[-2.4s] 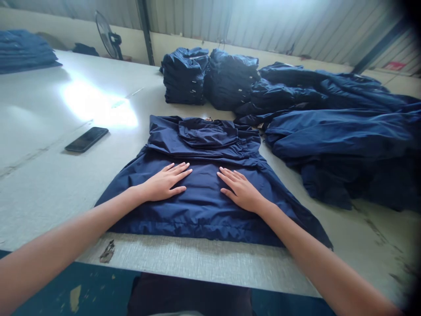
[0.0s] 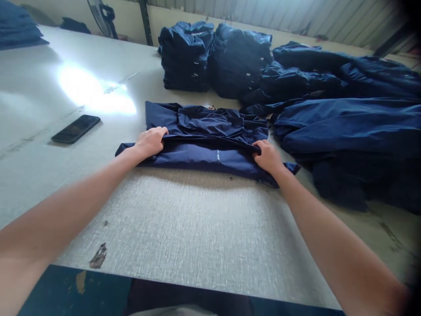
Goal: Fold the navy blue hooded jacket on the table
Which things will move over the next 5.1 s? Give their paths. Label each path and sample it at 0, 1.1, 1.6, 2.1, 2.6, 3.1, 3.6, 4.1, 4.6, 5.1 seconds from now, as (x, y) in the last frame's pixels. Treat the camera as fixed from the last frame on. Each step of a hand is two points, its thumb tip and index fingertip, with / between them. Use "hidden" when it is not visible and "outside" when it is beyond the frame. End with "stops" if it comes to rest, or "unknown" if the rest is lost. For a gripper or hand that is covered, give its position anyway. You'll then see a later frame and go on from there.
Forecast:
navy blue hooded jacket: (207, 145) (209, 191) (209, 197) (214, 166) (208, 160) (207, 162) stops
left hand: (162, 141)/(168, 136) (134, 186)/(153, 175) (113, 170)/(130, 169) unknown
right hand: (254, 154)/(250, 147) (275, 208)/(265, 195) (301, 205)/(297, 206) (325, 151)/(311, 153) (287, 132)/(280, 131) (267, 138)/(263, 137) (248, 132)/(246, 135) (249, 138)/(248, 135) (252, 144)/(250, 138) (259, 156)/(254, 149)

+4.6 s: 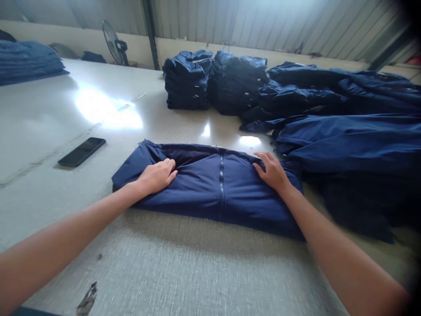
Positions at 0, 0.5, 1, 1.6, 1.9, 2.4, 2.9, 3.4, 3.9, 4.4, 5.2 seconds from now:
navy blue hooded jacket: (209, 185) (208, 185) (215, 189) (213, 193) (209, 198) (201, 206) (196, 204) (192, 208) (195, 194) (199, 186) (201, 182)
left hand: (176, 171)/(173, 171) (179, 218)/(192, 200) (162, 184)/(177, 177) (189, 193)/(188, 178) (174, 179)/(183, 168) (200, 224)/(208, 206) (171, 230)/(194, 212) (155, 218)/(179, 215) (164, 234)/(191, 224) (146, 209)/(162, 200) (123, 182)/(136, 168)
right hand: (253, 164)/(250, 157) (261, 177)/(256, 168) (262, 188)/(261, 185) (256, 198)/(244, 185) (247, 211)/(235, 202) (247, 189)/(229, 176) (245, 194)/(228, 184) (245, 209)/(231, 203) (264, 197)/(243, 181) (253, 202)/(243, 192) (276, 182)/(268, 173)

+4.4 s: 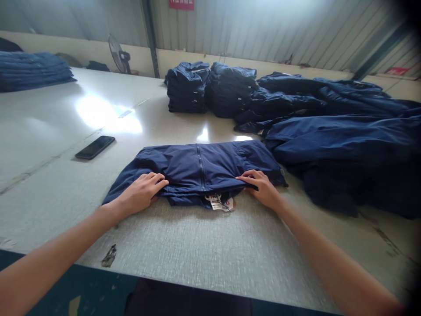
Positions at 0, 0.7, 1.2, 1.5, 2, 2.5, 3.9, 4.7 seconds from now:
navy blue hooded jacket: (199, 173) (200, 164) (204, 187) (205, 203) (205, 190) stops
left hand: (155, 191)/(167, 185) (140, 163)/(150, 153) (134, 138)/(137, 132) (152, 160)/(161, 160) (164, 153)/(171, 152) (199, 143)/(200, 145) (208, 151)/(205, 156) (207, 155)/(208, 154)
right hand: (244, 186)/(235, 178) (259, 165)/(253, 158) (276, 152)/(269, 157) (252, 166)/(248, 170) (240, 159)/(238, 161) (217, 146)/(217, 146) (213, 156)/(212, 151) (214, 157)/(211, 153)

